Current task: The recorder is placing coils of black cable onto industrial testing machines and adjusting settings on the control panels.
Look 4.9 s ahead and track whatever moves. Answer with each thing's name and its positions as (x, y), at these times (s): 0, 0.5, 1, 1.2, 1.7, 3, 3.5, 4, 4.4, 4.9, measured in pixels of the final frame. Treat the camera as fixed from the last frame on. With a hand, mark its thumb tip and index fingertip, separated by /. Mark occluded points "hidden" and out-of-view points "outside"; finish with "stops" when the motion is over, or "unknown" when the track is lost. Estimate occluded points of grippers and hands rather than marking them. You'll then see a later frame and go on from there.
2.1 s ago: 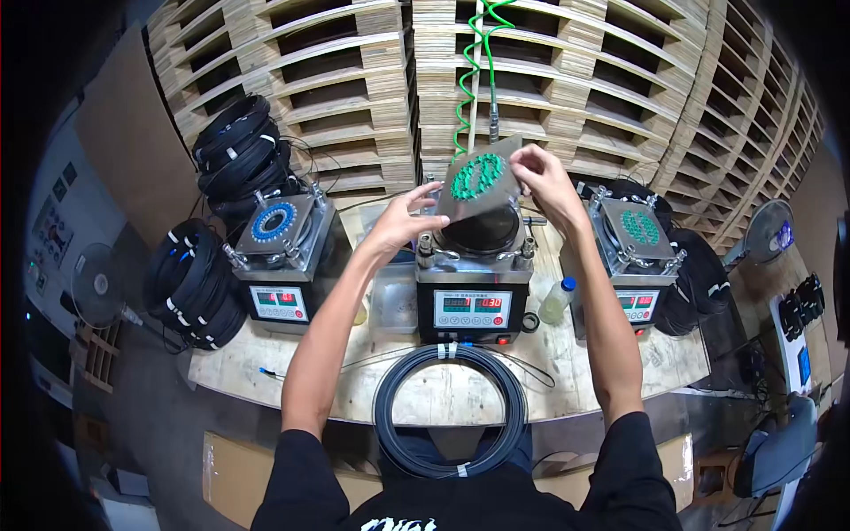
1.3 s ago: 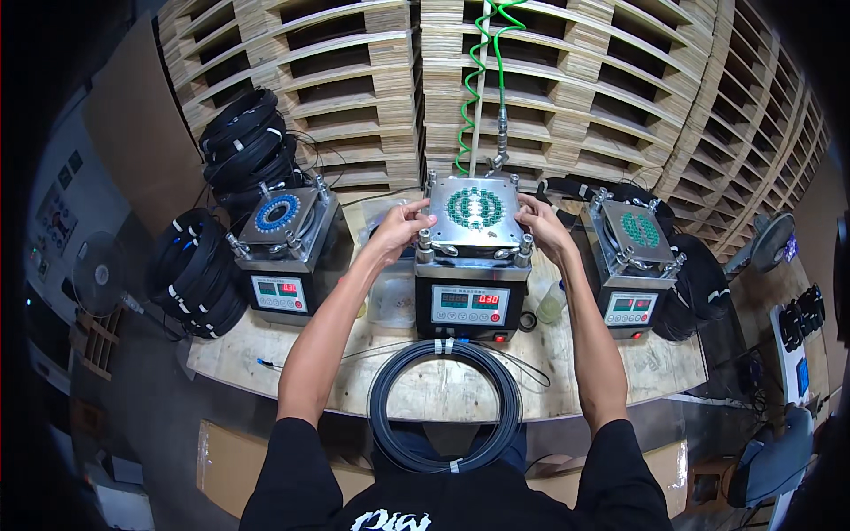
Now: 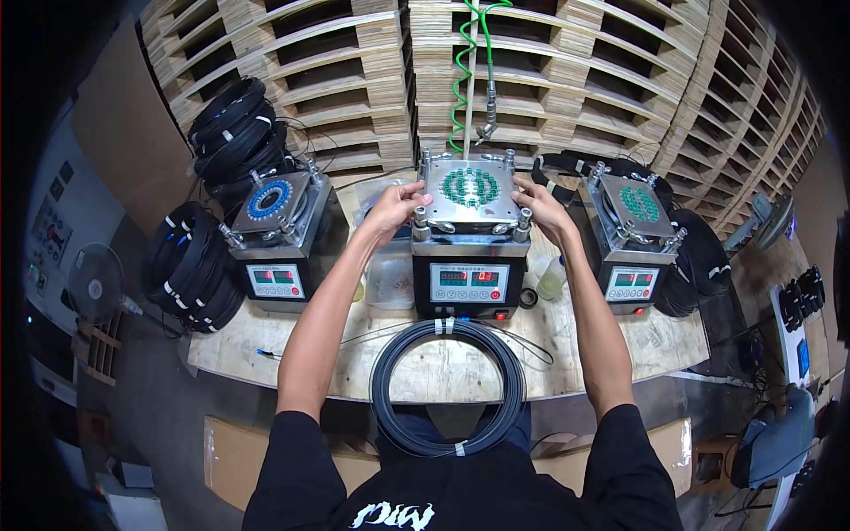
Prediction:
black cable coil with white tape and blue connectors: (448, 388) (448, 388) (442, 389) (440, 390) (321, 361) (244, 248) (246, 253) (221, 245) (238, 242) (228, 240)
left hand: (435, 199)/(425, 185) (356, 270)/(360, 263) (376, 348)/(369, 339) (395, 369)/(380, 351) (273, 356)/(261, 342) (215, 275)/(205, 252) (155, 312)/(157, 300) (187, 154)/(188, 147) (232, 203)/(238, 199) (193, 156)/(201, 147)
right hand: (510, 195)/(510, 181) (548, 261)/(541, 259) (478, 345)/(487, 320) (482, 344)/(486, 320) (370, 298)/(364, 263) (288, 197)/(302, 183) (299, 186)/(304, 179) (294, 147)/(298, 138) (297, 162)/(298, 152) (298, 159)/(297, 148)

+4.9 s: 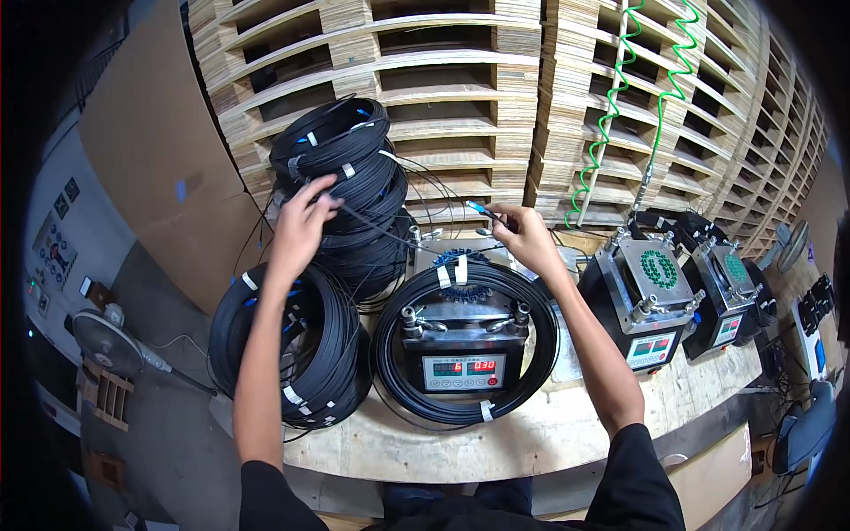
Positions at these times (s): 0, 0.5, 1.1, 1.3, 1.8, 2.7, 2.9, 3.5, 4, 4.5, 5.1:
left hand: (322, 195)/(331, 184) (412, 150)/(428, 126) (404, 161)/(420, 144) (406, 140)/(418, 118) (408, 162)/(433, 145) (425, 146)/(444, 160) (423, 163)/(430, 174) (448, 243)/(446, 239) stops
right hand: (495, 226)/(486, 212) (503, 139)/(496, 126) (533, 104)/(526, 97) (494, 119)/(490, 109) (556, 115)/(553, 106) (467, 200)/(448, 169) (490, 217)/(472, 200) (483, 250)/(479, 247) (473, 253)/(479, 244) stops

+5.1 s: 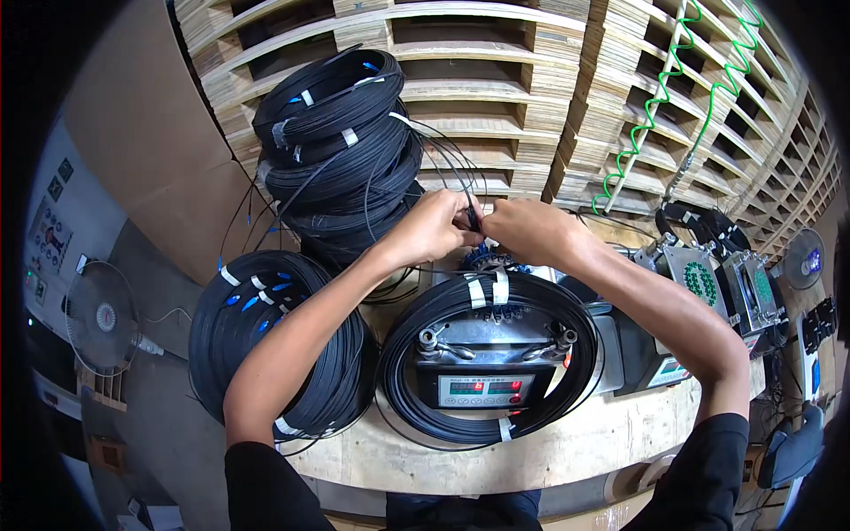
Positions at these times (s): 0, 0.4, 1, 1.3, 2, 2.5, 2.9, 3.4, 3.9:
left hand: (479, 241)/(479, 229) (477, 240)/(481, 234) (481, 241)/(483, 235) (489, 240)/(494, 235) (487, 242)/(479, 237) (490, 244)/(481, 235) (375, 136)/(381, 144) (435, 176)/(463, 216) (426, 179)/(459, 202)
right hand: (505, 247)/(506, 236) (508, 252)/(509, 239) (508, 256)/(511, 233) (511, 253)/(507, 242) (507, 248)/(507, 243) (510, 239)/(508, 231) (553, 203)/(548, 206) (534, 194)/(529, 210) (546, 204)/(541, 214)

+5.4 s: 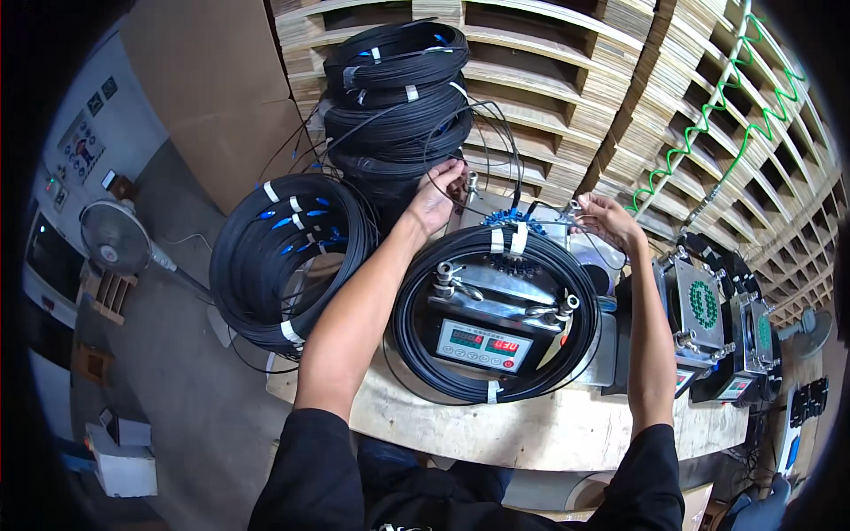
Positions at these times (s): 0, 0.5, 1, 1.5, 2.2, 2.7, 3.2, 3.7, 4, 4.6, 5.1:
metal clamp lever: (466, 289) (466, 289) (466, 289) (466, 289) (441, 293) (427, 285) stops
left hand: (458, 163)/(459, 163) (458, 159)/(460, 164) (461, 157)/(466, 165) (432, 171)/(422, 159) (447, 307)/(436, 302) (432, 298)/(414, 279) (427, 291)/(411, 290) (426, 289)/(420, 278) (428, 292)/(421, 272) (425, 293)/(413, 289) (422, 293)/(413, 285)
right hand: (581, 198)/(577, 205) (582, 201)/(578, 205) (588, 203)/(586, 207) (607, 188)/(605, 188) (552, 328)/(558, 303) (551, 330)/(556, 304) (548, 331)/(554, 304) (551, 333)/(556, 304) (549, 334)/(555, 305) (544, 336)/(553, 303) (542, 337)/(550, 304)

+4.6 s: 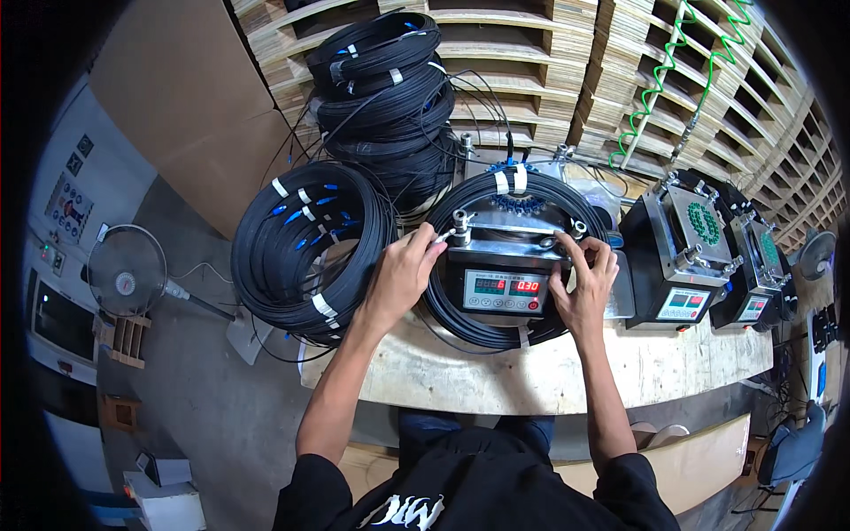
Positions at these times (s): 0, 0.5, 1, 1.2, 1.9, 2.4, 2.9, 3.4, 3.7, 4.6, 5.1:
metal clamp lever: (555, 240) (553, 243) (552, 242) (552, 243) (574, 259) (581, 255) (581, 252) (583, 249) stops
right hand: (559, 271)/(562, 236) (558, 272)/(559, 238) (557, 272)/(557, 238) (556, 272)/(559, 239) (571, 267)/(582, 254) (584, 257)/(590, 258) (581, 259)/(597, 249) (588, 256)/(595, 248) (588, 248)/(598, 250) (499, 351)/(530, 306) (492, 354)/(523, 304)

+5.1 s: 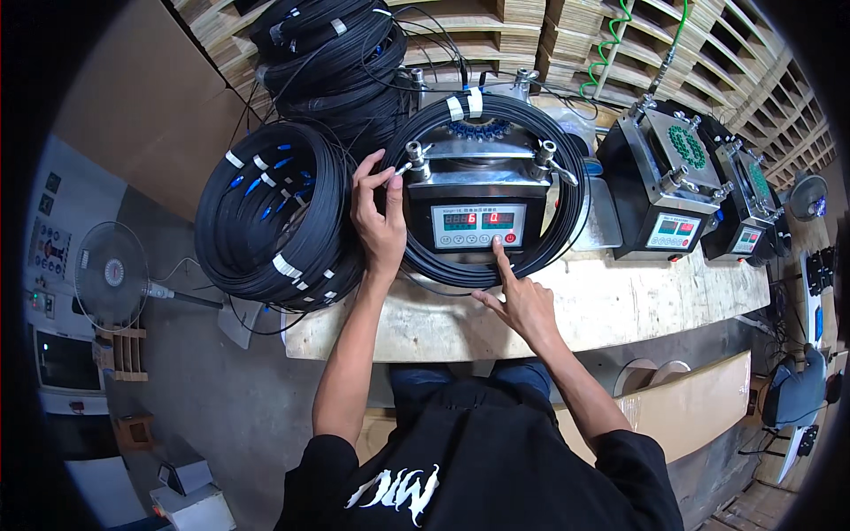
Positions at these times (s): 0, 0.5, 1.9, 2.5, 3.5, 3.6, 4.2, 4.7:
left hand: (399, 178)/(393, 173) (398, 176)/(390, 170) (404, 185)/(395, 179) (385, 115)/(390, 115) (411, 95)/(419, 99) (418, 97)/(426, 100) (413, 106)/(423, 105) (411, 108)/(427, 106)
right hand: (475, 295)/(502, 239) (482, 293)/(499, 241) (560, 172)/(572, 182) (583, 140)/(575, 142) (553, 96)/(530, 106) (553, 97)/(533, 106) (542, 98)/(524, 106) (543, 99)/(523, 106)

